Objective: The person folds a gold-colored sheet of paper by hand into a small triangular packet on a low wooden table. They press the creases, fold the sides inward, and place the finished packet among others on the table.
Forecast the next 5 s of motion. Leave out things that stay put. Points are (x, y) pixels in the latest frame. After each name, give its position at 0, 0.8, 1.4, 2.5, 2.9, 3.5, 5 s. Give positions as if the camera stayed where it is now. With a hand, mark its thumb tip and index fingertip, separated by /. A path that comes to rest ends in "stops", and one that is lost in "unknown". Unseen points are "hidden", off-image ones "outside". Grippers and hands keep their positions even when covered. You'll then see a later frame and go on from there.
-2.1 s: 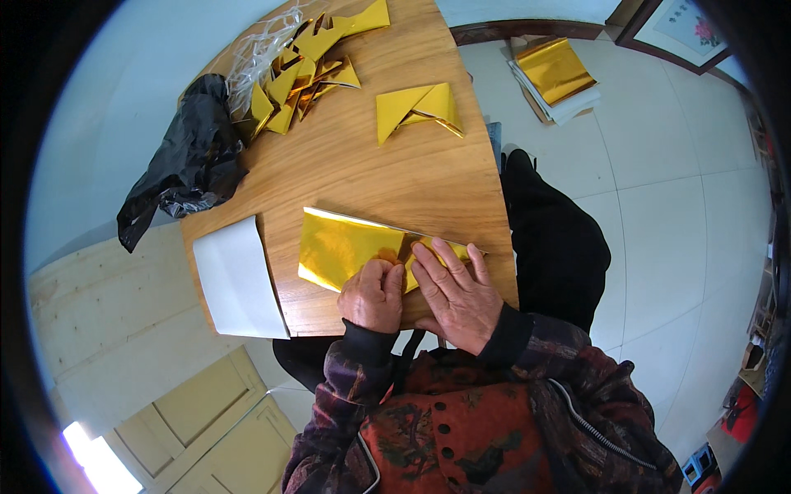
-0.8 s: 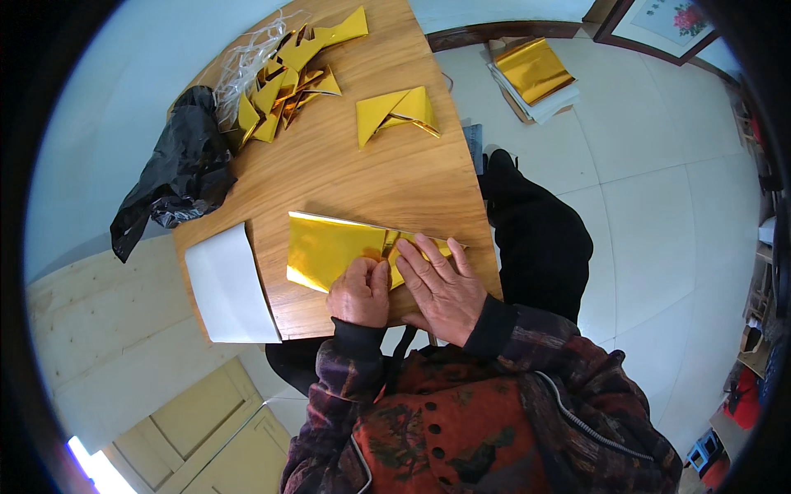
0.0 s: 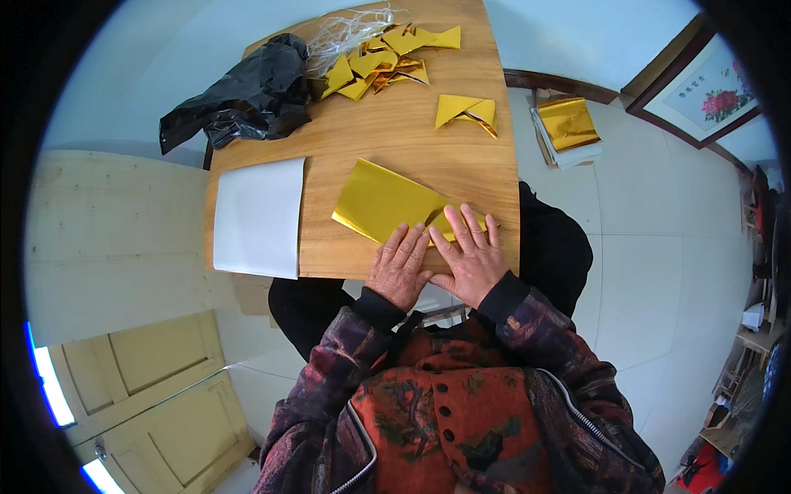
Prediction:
gold foil paper sheet: (399, 209) (405, 203) (405, 203) (405, 203) (405, 203) (409, 204) (434, 217)
left hand: (426, 276)/(427, 233) (406, 272)/(424, 242) (407, 272)/(425, 241) (412, 270)/(427, 241) (403, 267)/(414, 248) (431, 230)/(448, 199) (393, 224)/(395, 203)
right hand: (430, 278)/(433, 228) (435, 238)/(464, 197) (512, 211)/(522, 187) (450, 232)/(464, 189) (454, 230)/(469, 188) (493, 234)/(497, 207) (403, 237)/(395, 202)

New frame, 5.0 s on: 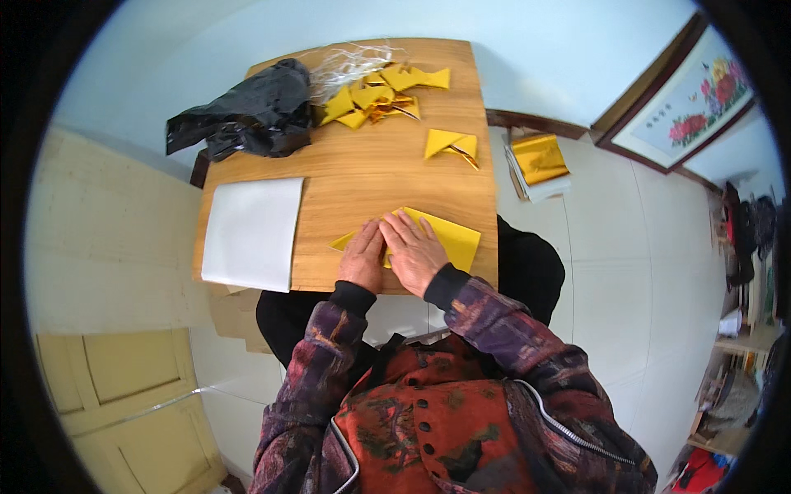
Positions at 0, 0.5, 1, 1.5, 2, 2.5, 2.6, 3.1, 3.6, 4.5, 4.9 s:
gold foil paper sheet: (418, 241) (410, 248) (414, 245) (410, 250) (408, 253) (408, 255) (408, 254) (405, 252) (404, 251) stops
left hand: (380, 246)/(383, 226) (382, 254)/(382, 228) (399, 261)/(406, 236) (401, 299)/(422, 261) (412, 297)/(418, 272) (415, 298)/(418, 275) (416, 302)/(419, 274) (416, 293)/(412, 283) (417, 288)/(416, 284) (415, 286)/(415, 281) (420, 292)/(421, 281)
right hand: (390, 258)/(384, 224) (447, 255)/(445, 223) (459, 279)/(449, 253) (463, 307)/(452, 272) (461, 296)/(451, 271) (459, 295)/(455, 283) (459, 293)/(458, 285) (458, 293)/(459, 288) (462, 286)/(460, 277) (457, 278)/(460, 268) (452, 277)/(458, 274)

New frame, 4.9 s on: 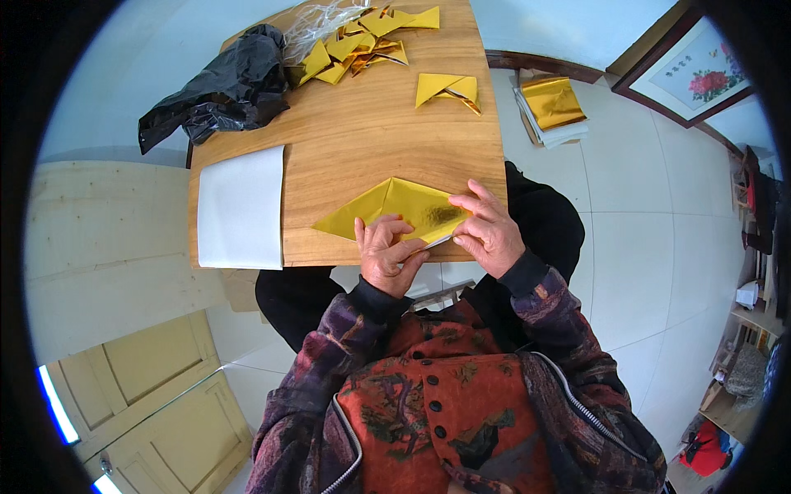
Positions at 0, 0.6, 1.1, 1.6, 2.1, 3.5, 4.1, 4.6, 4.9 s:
left hand: (423, 256)/(423, 245) (421, 253)/(421, 250) (408, 232)/(404, 237) (408, 234)/(401, 237) (405, 235)/(399, 239) (404, 236)/(399, 239) (404, 235)/(399, 239) (404, 234)/(398, 233) (404, 234)/(401, 227)
right hand: (458, 239)/(463, 235) (472, 253)/(469, 223) (480, 216)/(480, 214) (478, 214)/(486, 215) stops

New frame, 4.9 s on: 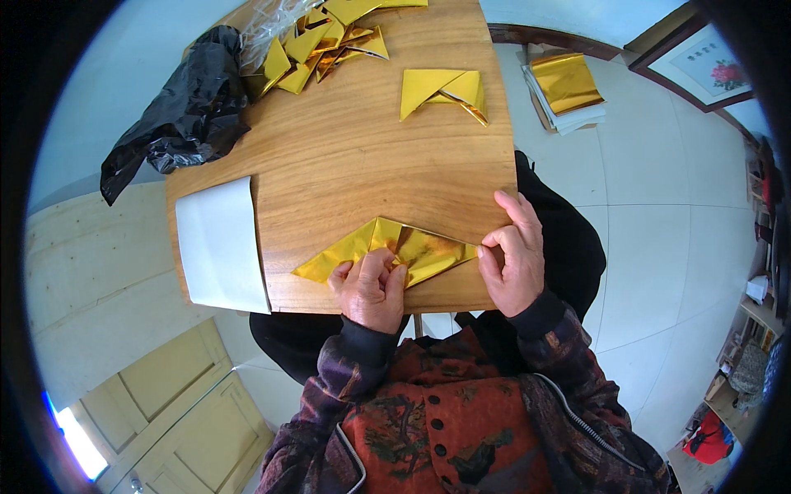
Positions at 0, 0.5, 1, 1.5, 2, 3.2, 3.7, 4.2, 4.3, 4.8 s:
left hand: (398, 269)/(393, 263) (393, 261)/(397, 247) (394, 265)/(397, 250) (397, 262)/(396, 248) (398, 265)/(398, 250) (402, 264)/(401, 250) (404, 259)/(403, 247) (393, 284)/(393, 261) (398, 289)/(402, 267) (393, 307)/(414, 274)
right hand: (487, 248)/(494, 246) (406, 321)/(397, 265) (408, 316)/(401, 256) (453, 277)/(465, 215) (489, 253)/(495, 249) (430, 314)/(416, 257) (435, 310)/(412, 258) (443, 299)/(405, 263) stops

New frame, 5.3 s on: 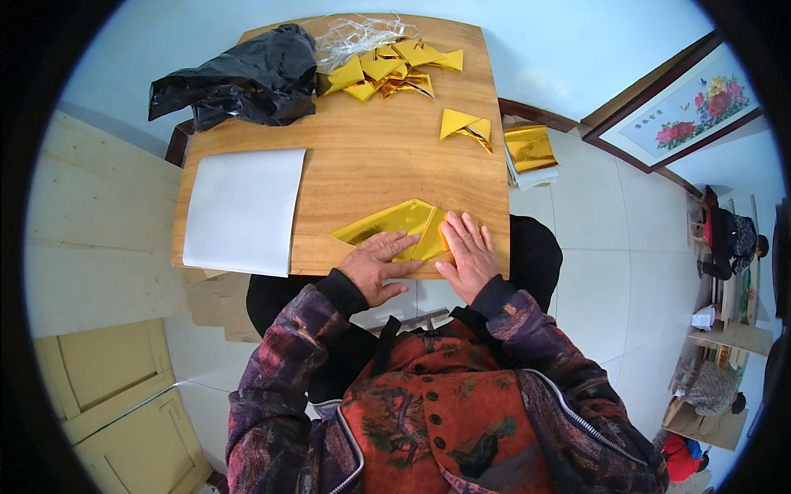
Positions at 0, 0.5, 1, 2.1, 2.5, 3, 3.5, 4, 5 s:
left hand: (401, 291)/(422, 264) (397, 284)/(416, 265) (396, 281)/(415, 263) (388, 296)/(405, 266) (386, 253)/(392, 228) (409, 260)/(397, 215) (374, 226)/(374, 205) (380, 226)/(373, 212) (385, 270)/(400, 251)
right hand: (436, 266)/(444, 223) (449, 246)/(468, 207) (438, 258)/(440, 225) (417, 257)/(422, 219) (413, 258)/(424, 216) (409, 259)/(424, 216) (437, 244)/(438, 209) (441, 229)/(443, 200) (433, 269)/(429, 233)

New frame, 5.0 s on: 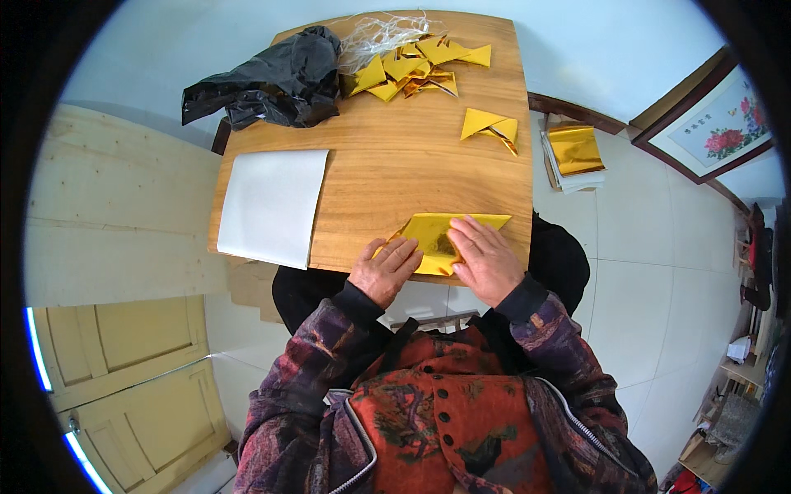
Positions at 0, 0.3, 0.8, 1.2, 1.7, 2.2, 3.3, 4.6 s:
left hand: (403, 270)/(418, 252) (403, 274)/(417, 255) (401, 270)/(416, 255) (405, 266)/(419, 250) (412, 231)/(411, 224) stops
right hand: (450, 272)/(449, 236) (424, 267)/(421, 230) (475, 255)/(485, 209) (467, 272)/(467, 229) (468, 271)/(464, 229) (467, 279)/(460, 239) (466, 283)/(460, 239) (456, 279)/(453, 231)

